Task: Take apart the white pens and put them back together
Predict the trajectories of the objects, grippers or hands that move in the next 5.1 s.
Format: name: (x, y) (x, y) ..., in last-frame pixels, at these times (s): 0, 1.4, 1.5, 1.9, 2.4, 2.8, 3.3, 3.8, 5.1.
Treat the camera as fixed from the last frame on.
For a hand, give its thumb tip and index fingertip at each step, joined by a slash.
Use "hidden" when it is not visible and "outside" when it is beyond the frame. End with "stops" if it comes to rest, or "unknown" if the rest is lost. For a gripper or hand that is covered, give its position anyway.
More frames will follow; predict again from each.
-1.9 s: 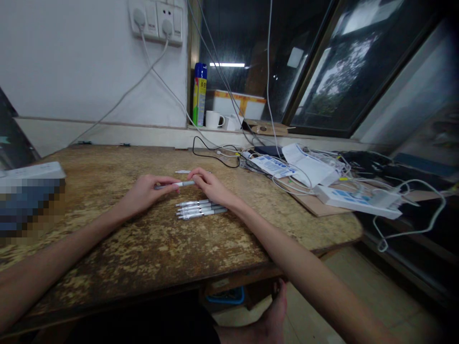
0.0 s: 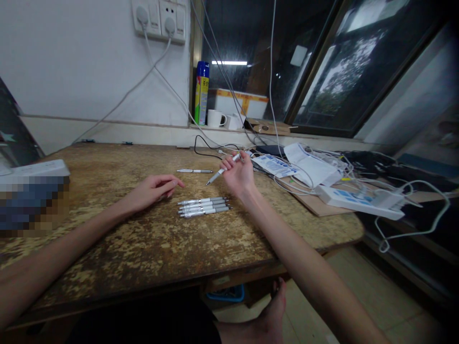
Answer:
white pen with grey grip: (223, 169) (222, 168) (221, 168) (221, 167) (221, 167) (222, 166) (186, 185) (199, 193) (199, 196)
left hand: (179, 185)/(184, 189) (180, 187)/(184, 192) (179, 187)/(184, 192) (180, 187)/(185, 193) (180, 187)/(184, 193) (180, 188)/(184, 193) (187, 188)/(189, 182) (188, 196)/(186, 196) (182, 188)/(186, 194)
right hand: (239, 148)/(236, 156) (239, 146)/(233, 153) (239, 146)/(233, 153) (239, 147)/(233, 152) (238, 147)/(233, 151) (239, 144)/(235, 155) (190, 188)/(188, 186) (212, 190)/(218, 197) (209, 180)/(214, 190)

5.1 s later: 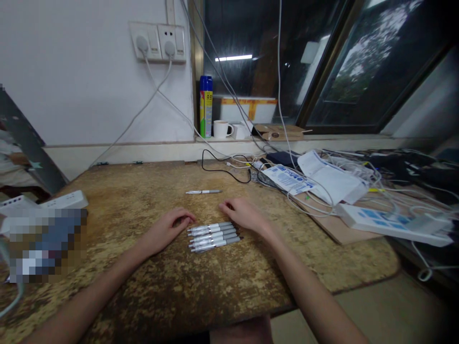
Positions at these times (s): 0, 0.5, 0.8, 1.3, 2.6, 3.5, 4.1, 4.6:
white pen with grey grip: (203, 192) (207, 190) (203, 194) (204, 203) (203, 206) stops
left hand: (193, 219)/(198, 222) (205, 191)/(204, 191) (200, 197)/(200, 196) (201, 206)/(201, 202) (199, 209)/(198, 213) (200, 209)/(199, 213) (200, 209)/(199, 214) (196, 213)/(198, 219)
right hand: (220, 206)/(226, 215) (225, 200)/(226, 206) (213, 200)/(212, 193) (210, 208)/(212, 208) stops

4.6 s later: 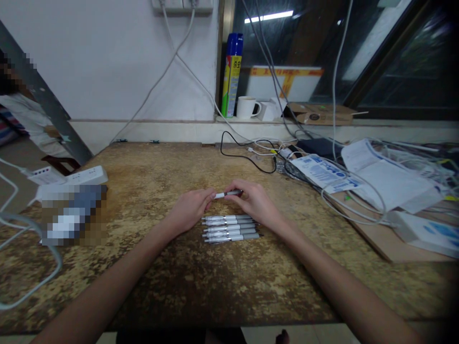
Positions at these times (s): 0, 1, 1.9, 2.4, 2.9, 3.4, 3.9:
white pen with grey grip: (219, 195) (207, 186) (197, 178) (192, 177) stops
grey pen grip section: hidden (235, 185) (243, 182) (246, 177) stops
thin black pen refill: hidden (220, 184) (227, 176) (225, 175) (224, 181) (224, 179) (224, 176)
left hand: (211, 199)/(212, 206) (206, 189)/(217, 185) (200, 181)/(204, 177) (195, 178)/(199, 175) (197, 180)/(202, 177) stops
right hand: (227, 196)/(226, 196) (236, 180)/(233, 187) (244, 173)/(241, 185) (241, 177)/(237, 179) stops

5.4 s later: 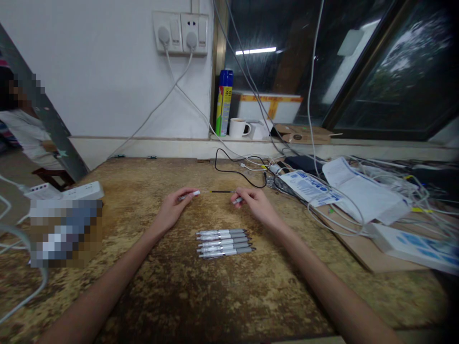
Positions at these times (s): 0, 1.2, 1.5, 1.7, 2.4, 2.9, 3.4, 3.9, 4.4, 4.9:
white pen with grey grip: (192, 194) (194, 196) (198, 202) (200, 203) (198, 203) (198, 202) (199, 203) (202, 205) (208, 207) (207, 206)
grey pen grip section: (238, 201) (235, 203) (233, 199) (231, 201) (229, 204) (236, 195) (235, 196) (231, 199) (225, 204) hidden
thin black pen refill: (220, 191) (219, 194) (215, 200) (215, 202) (213, 201) (213, 201) (214, 201) (216, 203) hidden hidden
left hand: (195, 194)/(199, 192) (198, 196)/(203, 195) (204, 203)/(208, 199) (205, 205)/(210, 201) (205, 205)/(209, 202) (204, 203)/(209, 201) (204, 204)/(210, 201) (207, 206)/(212, 203) stops
right hand: (236, 188)/(231, 201) (234, 191)/(230, 203) (227, 199)/(225, 204) (225, 201)/(222, 206) (228, 198)/(222, 203) (232, 197)/(227, 194) (231, 199)/(225, 196) (224, 202)/(221, 200) (220, 207)/(216, 205) (226, 202)/(221, 199)

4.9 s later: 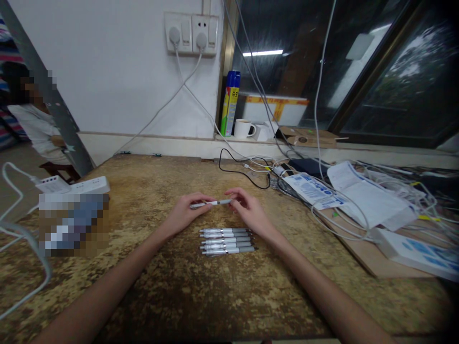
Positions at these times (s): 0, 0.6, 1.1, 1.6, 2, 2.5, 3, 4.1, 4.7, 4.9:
white pen with grey grip: (212, 204) (213, 204) (210, 203) (211, 204) (211, 203) (211, 204) (211, 201) (242, 191) (255, 193) (254, 193)
left hand: (213, 206)/(218, 202) (212, 207)/(217, 203) (212, 206)/(215, 203) (212, 207)/(215, 203) (212, 206)/(215, 203) (214, 206)/(215, 204) (213, 203)/(205, 188) (216, 204)/(218, 213) (209, 200)/(211, 207) (210, 200)/(211, 207)
right hand: (230, 201)/(225, 197) (232, 199)/(226, 199) (230, 201)/(225, 197) (231, 203)/(225, 197) (231, 204)/(224, 198) (231, 199)/(224, 198) (231, 197)/(227, 195) (261, 175)/(257, 181) (276, 176)/(275, 179) (276, 176)/(275, 177)

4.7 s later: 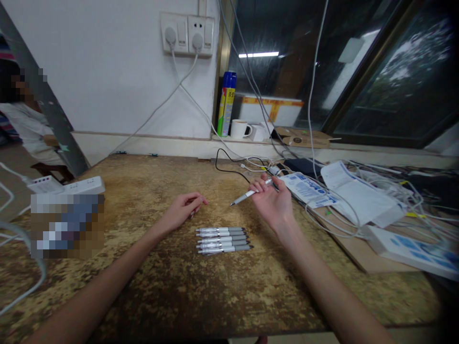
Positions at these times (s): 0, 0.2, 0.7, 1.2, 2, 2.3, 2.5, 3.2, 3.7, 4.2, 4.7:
white pen with grey grip: (250, 192) (250, 192) (250, 191) (249, 192) (249, 193) (249, 193) (251, 192) (248, 193) (252, 191) (248, 193) (242, 201)
left hand: (205, 200)/(207, 207) (206, 200)/(207, 207) (206, 199)/(207, 207) (206, 200)/(207, 207) (206, 201)/(207, 208) (206, 201)/(207, 208) (206, 202)/(208, 209) (207, 202)/(208, 210) (207, 202)/(209, 210) (208, 202)/(209, 211) (211, 204)/(213, 198)
right hand: (271, 175)/(269, 178) (271, 175)/(269, 177) (272, 175)/(270, 175) (270, 174)/(270, 172) (269, 175)/(270, 168) (270, 174)/(270, 167) (270, 174)/(270, 166) (267, 174)/(267, 167) (270, 172)/(268, 167) (267, 173)/(267, 168) (237, 184)/(236, 192)

